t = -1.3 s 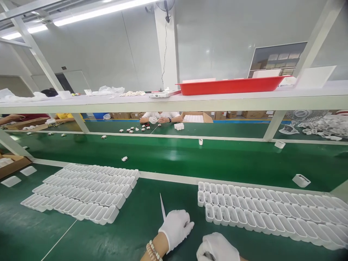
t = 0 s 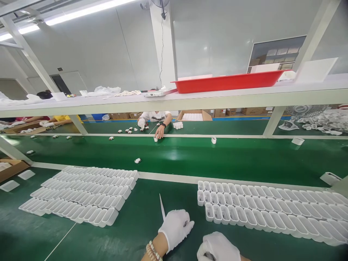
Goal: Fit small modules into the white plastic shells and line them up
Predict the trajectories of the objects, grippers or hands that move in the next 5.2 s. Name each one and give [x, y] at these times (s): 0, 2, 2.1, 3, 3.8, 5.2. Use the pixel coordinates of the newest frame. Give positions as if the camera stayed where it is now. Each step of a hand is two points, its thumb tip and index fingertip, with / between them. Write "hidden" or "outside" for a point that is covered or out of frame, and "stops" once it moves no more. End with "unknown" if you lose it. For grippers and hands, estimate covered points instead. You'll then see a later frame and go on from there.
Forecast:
white plastic shell: hidden [185, 217] [185, 217] [182, 213] [188, 224] [193, 231]
small white and black module: [138, 160] [138, 160] [138, 160] [167, 166] [188, 214] [188, 225]
left hand: [190, 221]/[186, 228] [185, 208]/[183, 203] [186, 209]/[183, 203] [182, 203]/[183, 199] [190, 235]/[188, 212] [198, 241]/[196, 218]

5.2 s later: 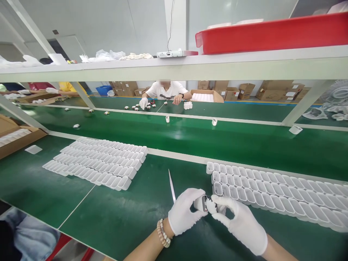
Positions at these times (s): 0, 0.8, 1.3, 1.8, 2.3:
white plastic shell: [202, 204] [198, 202] [200, 204] [203, 209] [211, 220]
small white and black module: [210, 205] [204, 202] [206, 204] [210, 208] [215, 219]
left hand: [206, 212]/[206, 194] [203, 210]/[200, 191] [202, 212]/[202, 193] [208, 218]/[207, 200] [209, 236]/[210, 204]
right hand: [216, 213]/[211, 203] [207, 216]/[204, 193] [209, 213]/[204, 195] [210, 212]/[205, 208] [213, 222]/[196, 199]

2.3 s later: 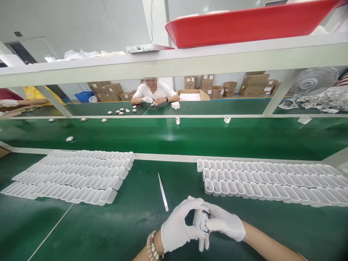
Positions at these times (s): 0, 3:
white plastic shell: [202, 220] [201, 146]
small white and black module: [204, 220] [202, 145]
left hand: [203, 238]/[202, 203] [204, 176]/[203, 165]
right hand: [204, 222]/[187, 200] [196, 221]/[186, 213]

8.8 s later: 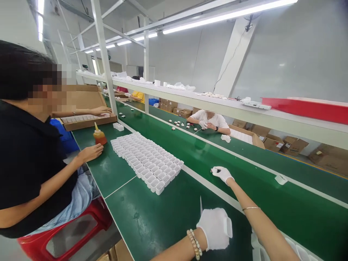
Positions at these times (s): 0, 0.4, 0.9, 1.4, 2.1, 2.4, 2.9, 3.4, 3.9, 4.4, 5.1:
white plastic shell: [228, 228] [242, 220] [267, 234] [267, 230] [270, 232] [271, 227] [274, 230] [318, 243] outside outside outside
small white and black module: [215, 171] [262, 214] [285, 232] [286, 230] [287, 226] [282, 224] [286, 225] [319, 243] outside outside outside
left hand: [234, 226]/[232, 218] [224, 233]/[227, 224] [234, 254]/[235, 246] [233, 252]/[234, 244] [235, 253]/[232, 247] [232, 247]/[234, 242] [235, 256]/[236, 244] outside outside outside outside
right hand: [212, 166]/[212, 165] [248, 227]/[241, 207] outside/[243, 235] outside/[246, 237] [250, 258]/[239, 237] outside/[244, 228] outside/[239, 234] outside/[240, 256] [253, 260]/outside outside outside

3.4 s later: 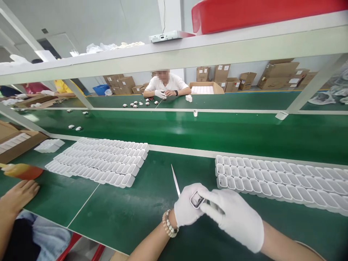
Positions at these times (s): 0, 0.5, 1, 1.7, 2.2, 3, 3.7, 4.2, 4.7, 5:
white plastic shell: [197, 200] [217, 210] [213, 208] [217, 208] [218, 207] [229, 187] [241, 142] [307, 141] stops
small white and black module: [197, 199] [217, 209] [214, 208] [217, 208] [218, 208] [229, 186] [241, 141] [309, 139] stops
left hand: [204, 205]/[206, 200] [206, 217]/[200, 214] [210, 217]/[204, 217] [206, 214]/[203, 216] [207, 206]/[204, 204] [196, 181]/[197, 176] [210, 143]/[206, 142] [220, 159]/[216, 171] [220, 168]/[217, 171] [226, 187]/[222, 168]
right hand: [201, 202]/[199, 198] [208, 195]/[215, 208] [207, 198]/[214, 207] [213, 202]/[211, 206] [218, 198]/[210, 194] [191, 238]/[197, 238] [189, 226]/[193, 228] [188, 230]/[194, 230] [184, 229]/[190, 229] [181, 224]/[183, 222]

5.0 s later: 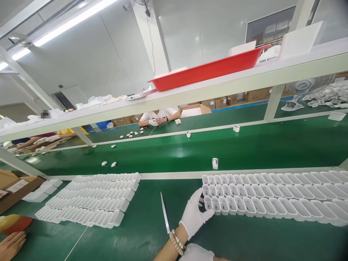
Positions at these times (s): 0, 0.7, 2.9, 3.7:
metal tweezers: [165, 212] [165, 212] [177, 207] [185, 212]
left hand: [212, 211]/[207, 190] [210, 213]/[210, 190] [170, 200]/[169, 197] [186, 205]/[184, 206]

